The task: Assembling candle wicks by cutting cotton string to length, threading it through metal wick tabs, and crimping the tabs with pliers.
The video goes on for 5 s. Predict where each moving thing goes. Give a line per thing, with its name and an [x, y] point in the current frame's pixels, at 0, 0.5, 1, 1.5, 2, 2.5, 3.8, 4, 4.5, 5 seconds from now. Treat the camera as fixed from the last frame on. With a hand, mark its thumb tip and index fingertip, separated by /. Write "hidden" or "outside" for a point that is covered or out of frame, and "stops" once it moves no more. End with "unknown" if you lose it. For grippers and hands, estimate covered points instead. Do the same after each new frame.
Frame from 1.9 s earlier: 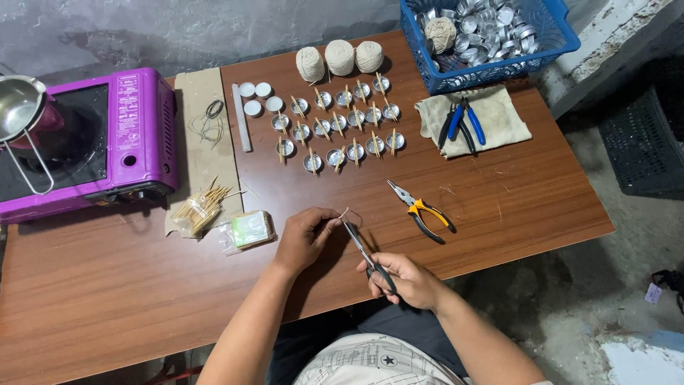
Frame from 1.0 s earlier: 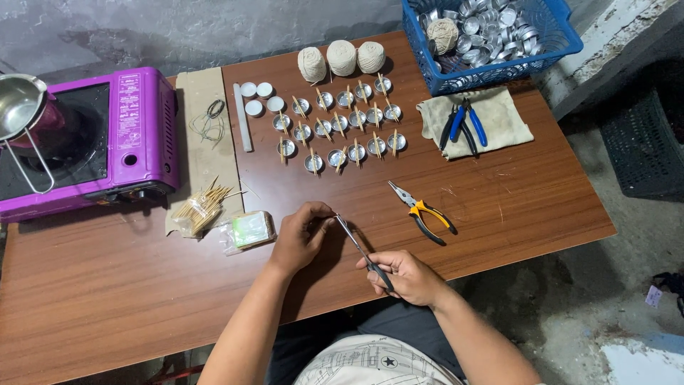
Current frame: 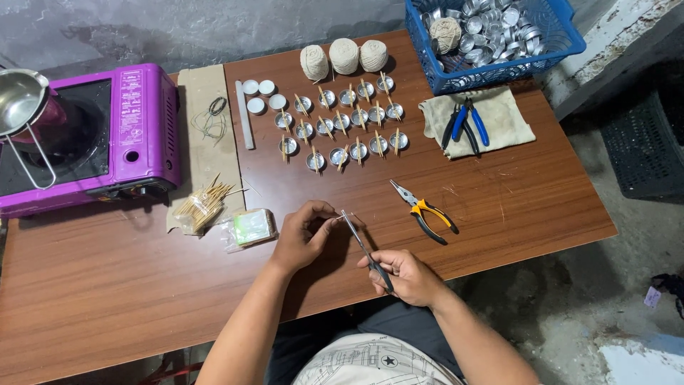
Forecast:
black-handled scissors: [368, 255] [367, 256] [369, 255] [372, 255] [366, 254] [371, 243] [539, 190] [538, 192] [522, 189] [522, 189]
longer white wick string: [339, 217] [338, 218] [339, 222] [341, 221] [334, 216] [322, 207] [310, 211] stops
left hand: [334, 221]/[333, 212] [336, 223]/[337, 212] [346, 231]/[343, 196] [340, 225]/[350, 220] [328, 213]/[334, 206] [313, 209]/[319, 194] [315, 233]/[318, 233] [332, 236]/[326, 223] [342, 216]/[348, 209] [299, 200]/[305, 189]
right hand: [368, 273]/[360, 268] [367, 274]/[360, 269] [372, 274]/[363, 271] [374, 271]/[364, 269] [366, 271]/[359, 269] [371, 259]/[362, 255] [535, 206]/[548, 201] [542, 207]/[542, 201] [515, 171]/[518, 159] [329, 206]/[320, 193]

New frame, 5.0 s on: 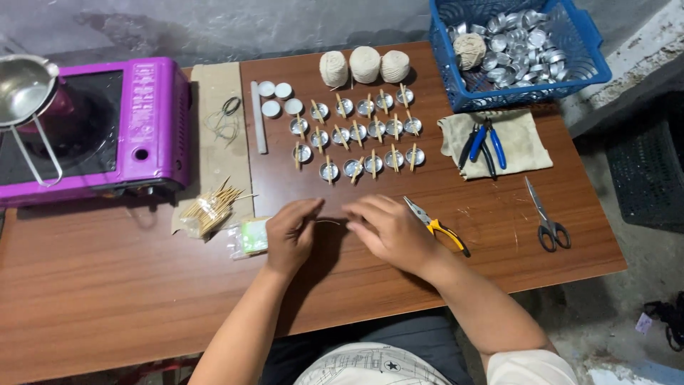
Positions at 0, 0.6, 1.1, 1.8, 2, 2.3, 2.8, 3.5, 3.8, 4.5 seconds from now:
short white wick piece: hidden [331, 222] [326, 234] [327, 237] [328, 234] [327, 233] [345, 210] [345, 210] [344, 212] hidden
wooden toothpick wick holder: hidden hidden hidden hidden hidden hidden [316, 190] [344, 215] stops
left hand: [316, 213]/[324, 203] [334, 216]/[338, 217] [239, 196]/[241, 184] [257, 193]/[258, 193] [261, 195]/[264, 192] [263, 191]/[263, 190] [311, 194]/[314, 186] [343, 221]/[340, 207] [341, 222]/[337, 207] [344, 224]/[347, 221]
right hand: [349, 224]/[341, 210] [336, 218]/[330, 217] [328, 228]/[325, 226] [328, 232]/[326, 230] [331, 229]/[328, 228] [331, 229]/[328, 229] [347, 211]/[347, 210] [348, 206]/[346, 208] [343, 211]/[342, 212] [351, 205]/[348, 207]

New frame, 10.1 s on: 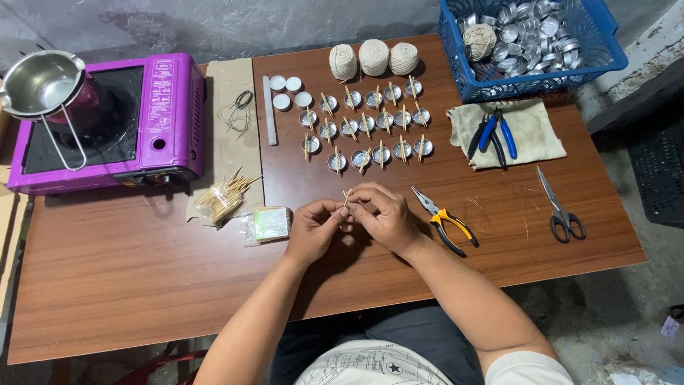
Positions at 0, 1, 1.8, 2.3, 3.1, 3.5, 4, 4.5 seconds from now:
black-handled scissors: [559, 207] [559, 207] [559, 207] [559, 207] [559, 207] [559, 207] [563, 212] [572, 217]
wooden toothpick wick holder: [346, 201] [352, 209] [349, 211] [357, 213] stops
left hand: [348, 209]/[350, 207] [350, 214]/[353, 215] [348, 218]/[351, 219] [354, 221]/[357, 222] stops
right hand: [351, 202]/[349, 199] [353, 201]/[349, 201] [388, 210]/[385, 195] [532, 249]/[521, 244] [520, 242]/[519, 235] [515, 240]/[513, 232] [561, 233]/[568, 213] [575, 239]/[584, 213]

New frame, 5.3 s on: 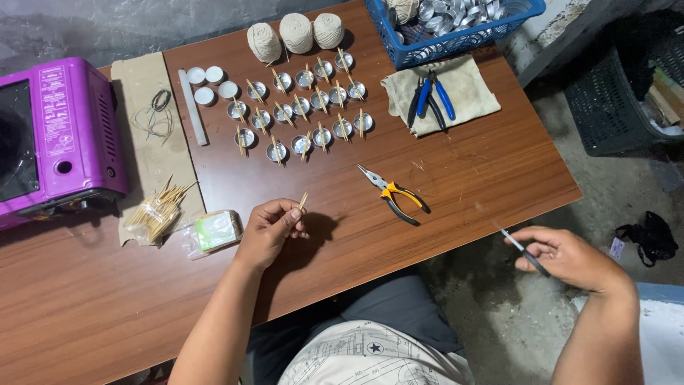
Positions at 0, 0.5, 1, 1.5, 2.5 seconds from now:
black-handled scissors: [522, 249] [483, 224] [494, 235] [484, 228] [458, 208]
right hand: [519, 265]/[505, 241] [485, 244]/[476, 225] [494, 256]/[488, 246] [485, 249]/[477, 235] [453, 224]/[453, 210]

